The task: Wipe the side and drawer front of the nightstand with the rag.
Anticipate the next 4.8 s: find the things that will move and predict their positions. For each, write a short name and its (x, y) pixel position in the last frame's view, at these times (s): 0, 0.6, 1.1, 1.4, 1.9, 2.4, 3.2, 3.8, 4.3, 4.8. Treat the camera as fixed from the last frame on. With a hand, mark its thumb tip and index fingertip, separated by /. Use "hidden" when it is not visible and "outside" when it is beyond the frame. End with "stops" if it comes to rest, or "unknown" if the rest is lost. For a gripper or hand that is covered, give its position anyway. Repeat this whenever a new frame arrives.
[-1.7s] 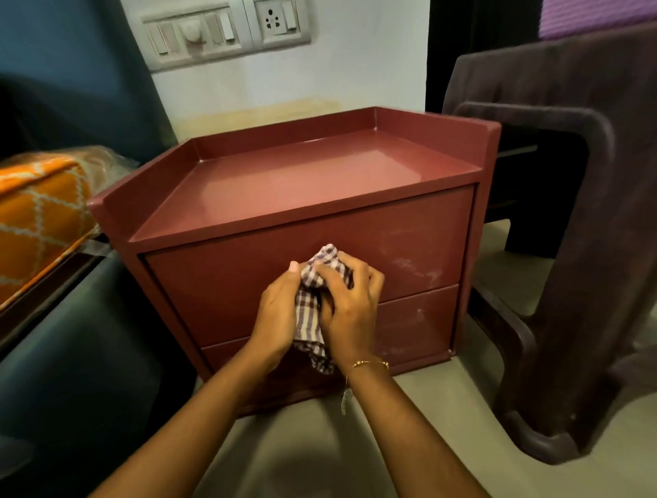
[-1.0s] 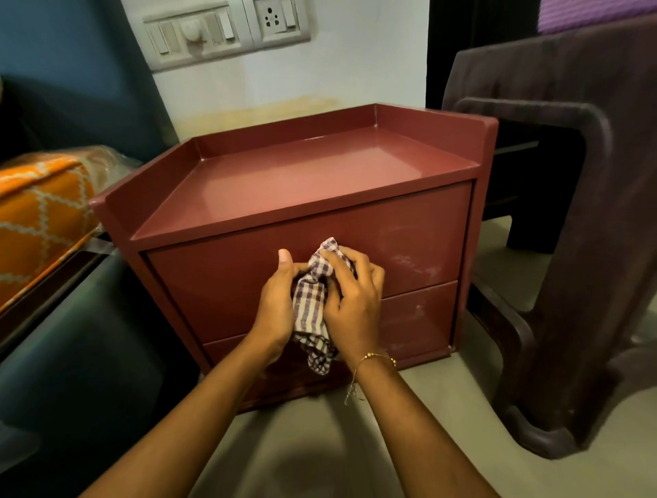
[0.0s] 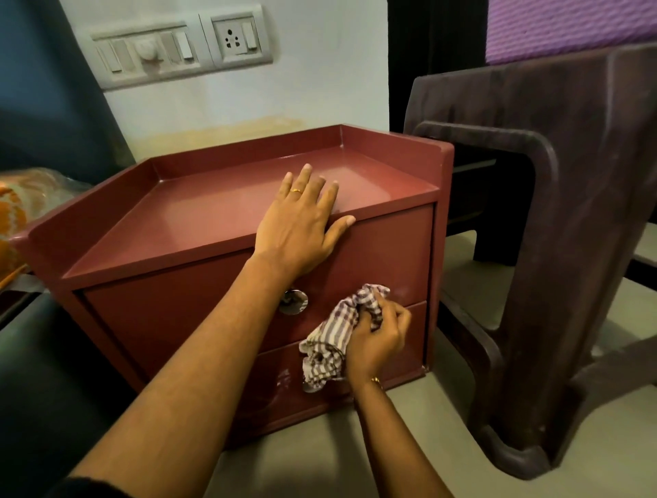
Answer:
checkered cloth rag: (336, 334) (348, 293) (361, 267) (367, 327) (383, 329) (383, 337) (402, 332) (399, 377) (390, 393) (376, 402)
left hand: (350, 214)/(330, 174) (364, 214)/(333, 177) (373, 219)/(345, 168) (374, 218)/(347, 168) (373, 221)/(351, 167) (383, 277)/(401, 246) (395, 301)/(409, 264) (396, 308)/(412, 270) stops
right hand: (363, 314)/(370, 292) (379, 268)/(386, 249) (397, 245)/(406, 230) (402, 303)/(410, 290) (419, 302)/(430, 285) (418, 316)/(428, 299) (427, 321)/(435, 298) (432, 361)/(438, 342) (419, 378)/(433, 366) (398, 382)/(406, 372)

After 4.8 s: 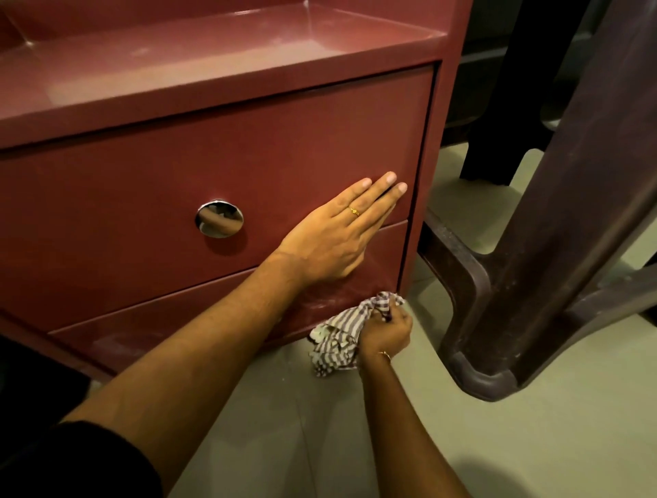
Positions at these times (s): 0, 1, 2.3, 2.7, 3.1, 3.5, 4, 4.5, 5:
checkered cloth rag: (345, 332) (305, 297) (334, 277) (347, 262) (354, 278) (336, 295) (313, 333) (302, 342) (251, 342)
left hand: (369, 233)/(395, 183) (322, 235)/(348, 197) (318, 233)/(348, 199) (315, 235)/(346, 201) (283, 290)/(304, 261) (244, 343)/(249, 308) (238, 346)/(263, 313) (236, 354)/(265, 316) (242, 345)/(263, 319)
right hand: (369, 311)/(378, 300) (334, 299)/(330, 263) (359, 282)/(360, 249) (364, 267)/(381, 234) (365, 280)/(380, 244) (352, 293)/(351, 258) (344, 324)/(354, 305) (333, 333)/(338, 320) (274, 337)/(275, 315)

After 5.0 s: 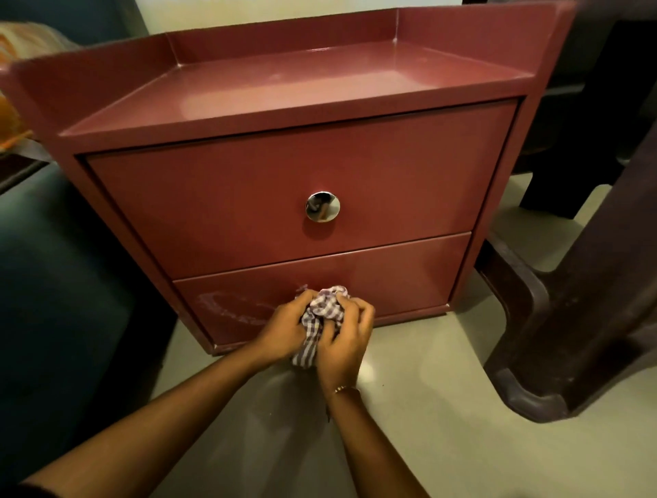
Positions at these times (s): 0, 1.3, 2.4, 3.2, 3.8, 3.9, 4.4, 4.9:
checkered cloth rag: (318, 318) (324, 328) (277, 279) (273, 322) (214, 291) (213, 305) (183, 344) (207, 328)
left hand: (307, 322)/(327, 302) (312, 320)/(326, 305) (281, 293)/(291, 286) (290, 336)/(297, 332) (228, 309)/(246, 295) (228, 328)/(240, 317) (225, 356)/(227, 346) (193, 318)/(194, 304)
right hand: (339, 316)/(340, 299) (335, 289)/(325, 286) (342, 304)/(332, 305) (339, 293)/(336, 303) stops

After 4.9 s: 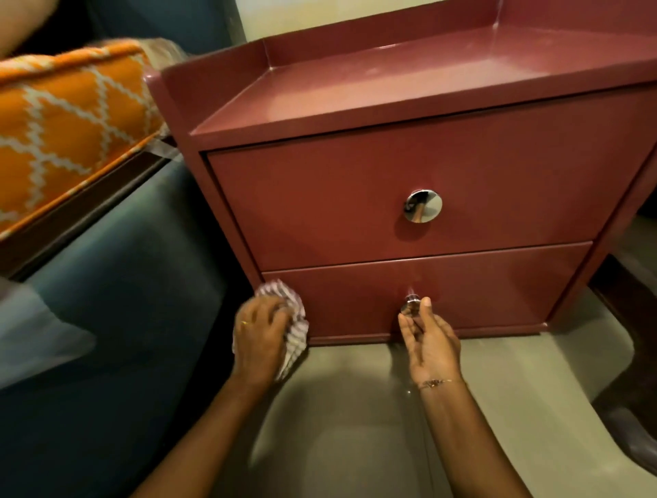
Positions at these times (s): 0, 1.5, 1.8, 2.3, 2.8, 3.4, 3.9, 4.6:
checkered cloth rag: (288, 320) (337, 382) (323, 352) (351, 354) (334, 354) (395, 343) (455, 354) (491, 343)
left hand: (276, 310)/(278, 296) (321, 353)/(315, 353) (306, 348)/(309, 348) (326, 347)/(326, 341) (319, 340)/(316, 338) (398, 346)/(396, 336) (452, 327)/(472, 336) (371, 292)/(406, 300)
right hand: (422, 298)/(418, 308) (422, 296)/(422, 308) (419, 297)/(417, 306) (419, 297)/(430, 308) (346, 375)/(340, 354) (396, 357)/(393, 337) (470, 350)/(479, 327) (523, 331)/(529, 339)

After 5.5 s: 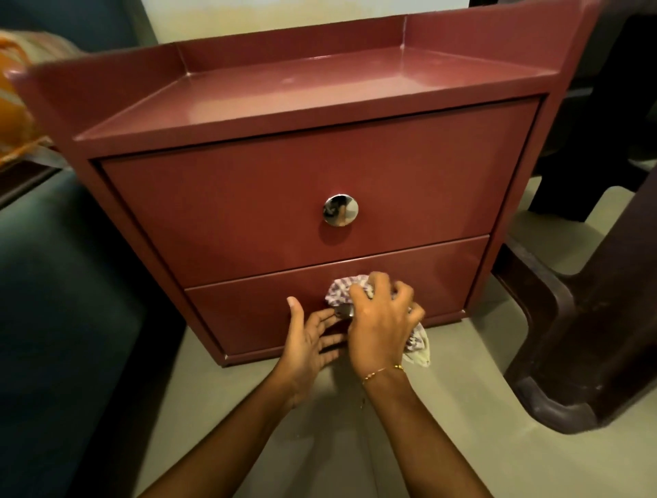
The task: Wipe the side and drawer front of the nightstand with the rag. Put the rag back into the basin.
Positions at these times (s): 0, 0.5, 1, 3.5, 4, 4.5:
checkered cloth rag: (354, 293) (331, 343) (350, 303) hidden outside outside
left hand: (293, 296)/(341, 308) (294, 282)/(327, 294) (315, 278)/(343, 292) unknown
right hand: (363, 301)/(355, 294) (341, 326)/(332, 319) (351, 320)/(365, 306) unknown

